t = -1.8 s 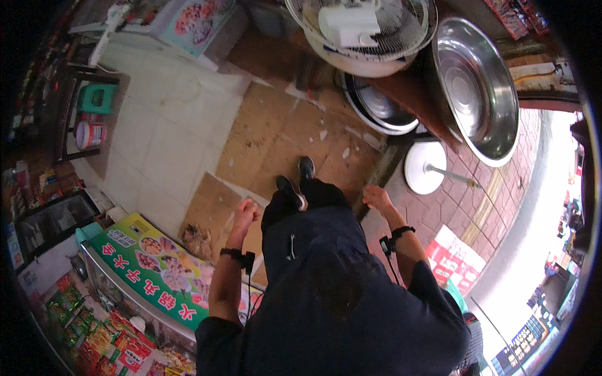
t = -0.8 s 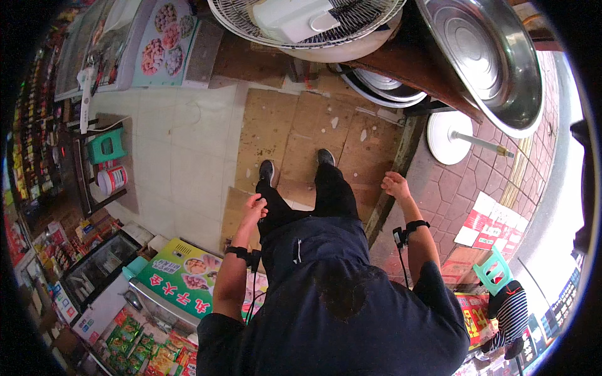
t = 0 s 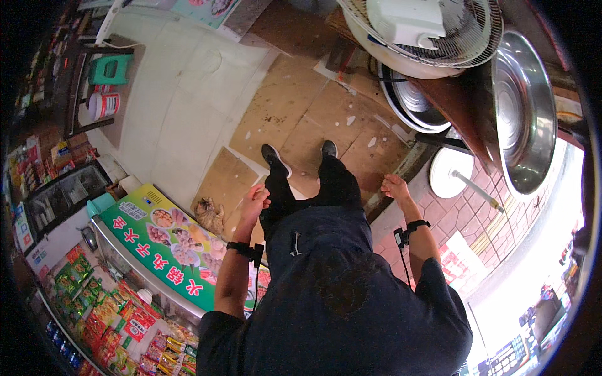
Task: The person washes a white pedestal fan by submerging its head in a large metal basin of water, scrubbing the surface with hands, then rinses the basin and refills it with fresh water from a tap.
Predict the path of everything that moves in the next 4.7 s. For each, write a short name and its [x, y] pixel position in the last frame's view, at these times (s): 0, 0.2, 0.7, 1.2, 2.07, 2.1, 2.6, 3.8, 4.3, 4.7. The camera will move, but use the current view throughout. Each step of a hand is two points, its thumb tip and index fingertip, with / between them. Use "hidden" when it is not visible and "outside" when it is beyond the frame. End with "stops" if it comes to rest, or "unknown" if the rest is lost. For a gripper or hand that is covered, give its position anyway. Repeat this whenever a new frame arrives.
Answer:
left hand: [266, 191]/[263, 185] [262, 192]/[259, 187] [266, 193]/[263, 187] [271, 212]/[269, 206] [255, 221]/[252, 217] [253, 221]/[250, 217] [242, 219]/[241, 214] [312, 120]/[312, 117] [370, 134]/[369, 128] [411, 120]/[410, 117]
right hand: [383, 179]/[384, 175] [378, 174]/[379, 170] [387, 183]/[388, 178] [391, 190]/[392, 187] [379, 162]/[379, 157] [378, 159]/[378, 154] [376, 165]/[375, 161] [370, 221]/[368, 222] [387, 217]/[387, 217] [401, 211]/[397, 213]

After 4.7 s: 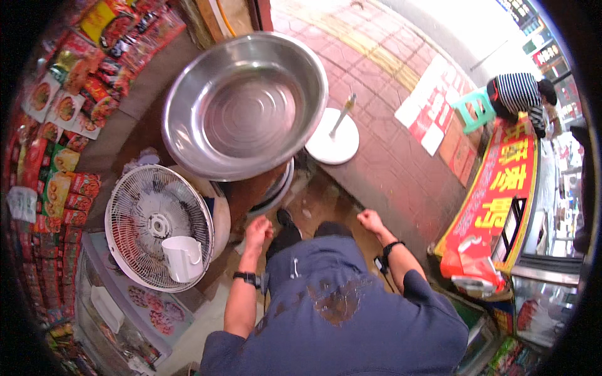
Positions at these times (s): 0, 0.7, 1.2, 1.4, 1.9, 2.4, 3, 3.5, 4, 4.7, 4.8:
round stainless steel basin: [276, 190] [276, 190] [276, 190] [272, 175] [272, 191] [309, 222] [407, 181] [408, 87] [389, 48] [330, 10] [328, 9]
orange hose: [225, 19] [225, 19] [225, 19] [225, 19] [225, 19] [225, 19] [225, 19] [225, 19] [230, 22] [241, 27] [240, 30]
left hand: [267, 221]/[266, 217] [267, 237]/[266, 236] [254, 200]/[258, 209] [250, 194]/[255, 197] [250, 222]/[250, 223] [285, 269]/[285, 269] [356, 201]/[354, 196] [269, 36]/[266, 38] [224, 8]/[217, 17] [229, 12]/[224, 19] [213, 6]/[199, 15]
right hand: [357, 216]/[359, 219] [367, 238]/[367, 233] [372, 294]/[374, 292] [370, 288]/[372, 287] [373, 280]/[374, 278] [384, 261]/[384, 259] [433, 242]/[426, 241] [448, 143]/[443, 143] [428, 76]/[424, 79] [380, 15]/[377, 20] [378, 11]/[375, 17]

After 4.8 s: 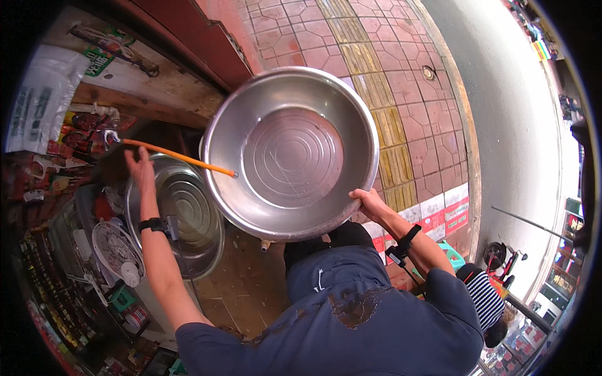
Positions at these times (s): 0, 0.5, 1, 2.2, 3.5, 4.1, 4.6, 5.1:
round stainless steel basin: [291, 155] [284, 156] [286, 162] [280, 161] [283, 160] [309, 158] [370, 164] [406, 160]
chrome tap handle: [111, 137] [109, 136] [112, 134] [112, 134] [117, 124] [111, 139] [111, 139] hidden
left hand: [140, 148]/[134, 147] [112, 136]/[104, 127] [196, 154]/[191, 155] [289, 234]/[287, 229] [296, 226]/[291, 220] [310, 223]/[307, 215] [315, 206]/[314, 196] [367, 154]/[368, 151]
right hand: [352, 192]/[347, 189] [349, 182]/[346, 181] [349, 184]/[345, 183] [337, 111]/[338, 99] [118, 113]/[120, 106] [293, 104]/[285, 86] [428, 182]/[433, 187] [420, 213]/[419, 215]

